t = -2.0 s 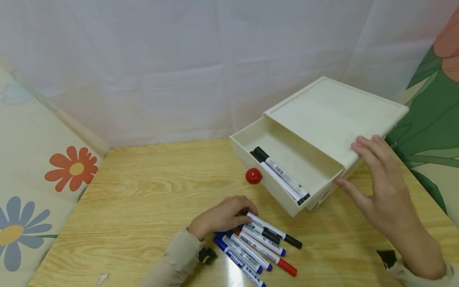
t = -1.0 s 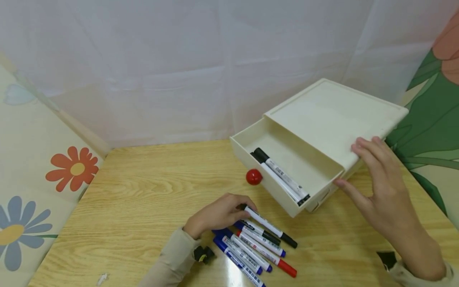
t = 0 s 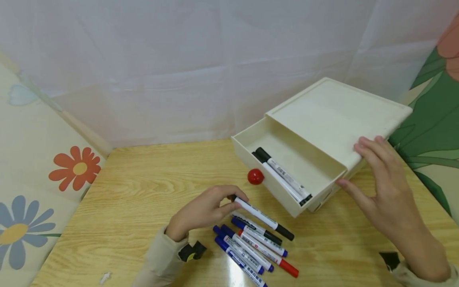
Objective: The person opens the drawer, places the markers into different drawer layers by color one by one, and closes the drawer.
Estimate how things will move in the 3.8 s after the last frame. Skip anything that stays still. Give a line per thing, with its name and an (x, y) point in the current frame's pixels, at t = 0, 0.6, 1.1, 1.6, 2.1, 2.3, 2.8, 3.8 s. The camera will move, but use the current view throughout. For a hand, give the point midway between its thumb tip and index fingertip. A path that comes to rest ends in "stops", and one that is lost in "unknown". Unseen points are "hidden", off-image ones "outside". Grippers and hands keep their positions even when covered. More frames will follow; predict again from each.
white marker with black cap and black end: (263, 218) (262, 218) (263, 220) (262, 215) (264, 200) (267, 189) (275, 165) (289, 155)
left hand: (249, 207) (247, 207) (244, 207) (240, 201) (238, 182) (241, 172) (250, 150) (272, 138)

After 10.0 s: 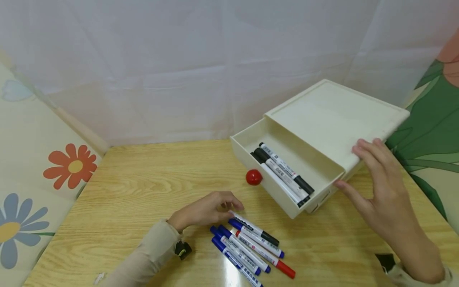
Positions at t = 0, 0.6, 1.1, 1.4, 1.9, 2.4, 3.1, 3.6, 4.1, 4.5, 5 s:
white marker with black cap: (254, 228) (256, 218) (256, 216) (256, 216) (255, 216) (255, 214) (252, 212) (249, 212) (250, 208) (254, 200) (264, 180)
left hand: (241, 215) (242, 217) (244, 216) (245, 215) (244, 213) (243, 209) (238, 206) (234, 203) (231, 196) (232, 188) (239, 170)

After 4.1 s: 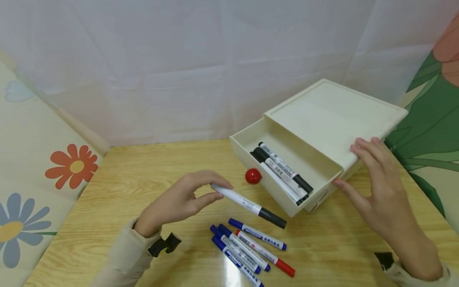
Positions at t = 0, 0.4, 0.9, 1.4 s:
white marker with black cap: (249, 206) (253, 198) (262, 178) (268, 163)
left hand: (230, 195) (232, 187) (238, 169) (246, 154)

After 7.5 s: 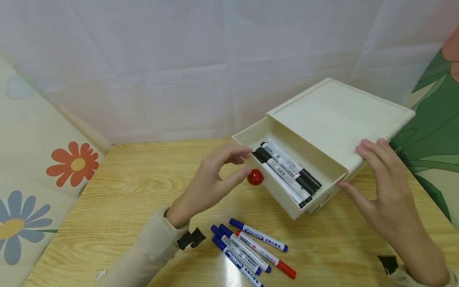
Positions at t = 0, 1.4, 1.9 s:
left hand: (255, 162) (262, 178) (274, 171)

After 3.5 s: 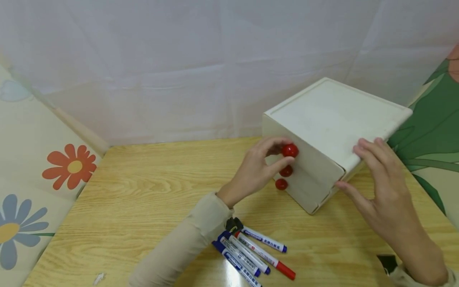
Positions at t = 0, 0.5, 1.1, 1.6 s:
left hand: (297, 152) (296, 152) (293, 162) (293, 172)

